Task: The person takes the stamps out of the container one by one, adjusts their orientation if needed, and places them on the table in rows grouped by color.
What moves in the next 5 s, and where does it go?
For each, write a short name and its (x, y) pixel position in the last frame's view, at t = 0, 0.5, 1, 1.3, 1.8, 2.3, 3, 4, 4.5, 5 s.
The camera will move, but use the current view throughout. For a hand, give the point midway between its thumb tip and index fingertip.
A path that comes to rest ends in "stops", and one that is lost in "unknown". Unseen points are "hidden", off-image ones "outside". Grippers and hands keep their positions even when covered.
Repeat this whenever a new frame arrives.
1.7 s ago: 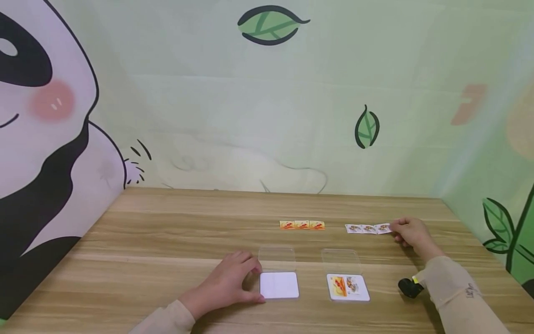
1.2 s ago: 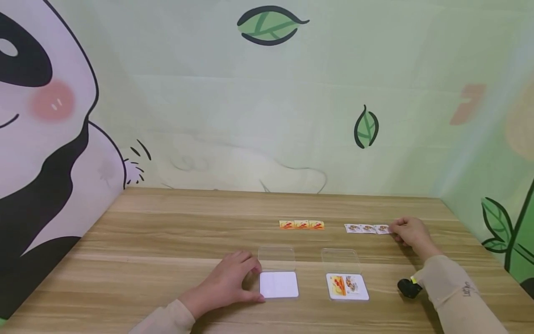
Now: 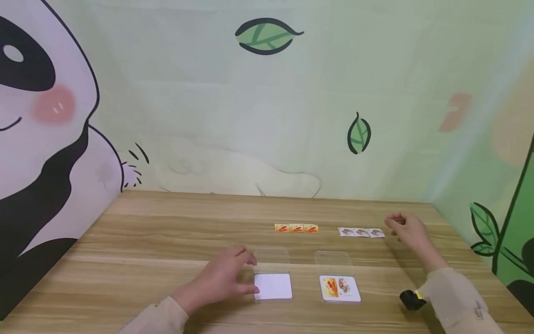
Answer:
left hand: (254, 269) (262, 260) (278, 261) (287, 261) (305, 270) (312, 273) (314, 278) stops
right hand: (374, 216) (368, 217) (357, 225) (350, 232) (338, 244) (331, 253) (324, 265) (322, 275) stops

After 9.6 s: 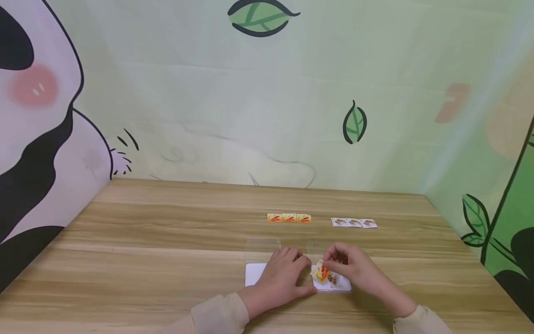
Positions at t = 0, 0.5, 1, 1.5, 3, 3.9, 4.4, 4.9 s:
yellow and red stamp: (321, 272) (323, 269) (326, 256) (327, 241) (322, 216) stops
right hand: (317, 255) (319, 251) (323, 242) (323, 230) (320, 208) (319, 210) stops

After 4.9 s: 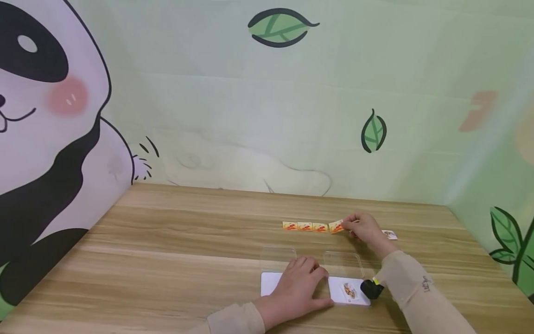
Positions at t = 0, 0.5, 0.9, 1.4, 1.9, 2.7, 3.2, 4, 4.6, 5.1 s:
right hand: (334, 221) (334, 221) (333, 222) (333, 222) (335, 223) (336, 221) (337, 217) (340, 212) (341, 216) (343, 224)

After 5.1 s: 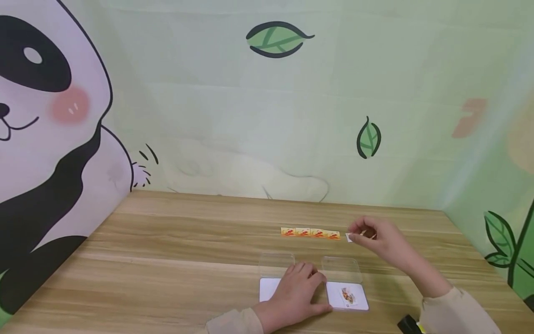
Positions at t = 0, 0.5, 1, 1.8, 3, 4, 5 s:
right hand: (340, 229) (339, 241) (338, 255) (338, 275) (338, 285) stops

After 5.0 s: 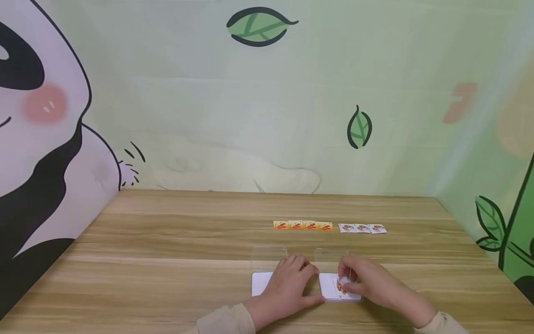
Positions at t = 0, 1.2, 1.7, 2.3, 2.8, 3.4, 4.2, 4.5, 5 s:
white stamp with brown picture: (343, 286) (345, 292) (346, 294) (344, 287) (346, 280) (347, 270) (350, 263) (352, 261) (354, 257)
right hand: (332, 274) (335, 272) (337, 273) (339, 268) (340, 263) (344, 255) (347, 249) (349, 247) (352, 244)

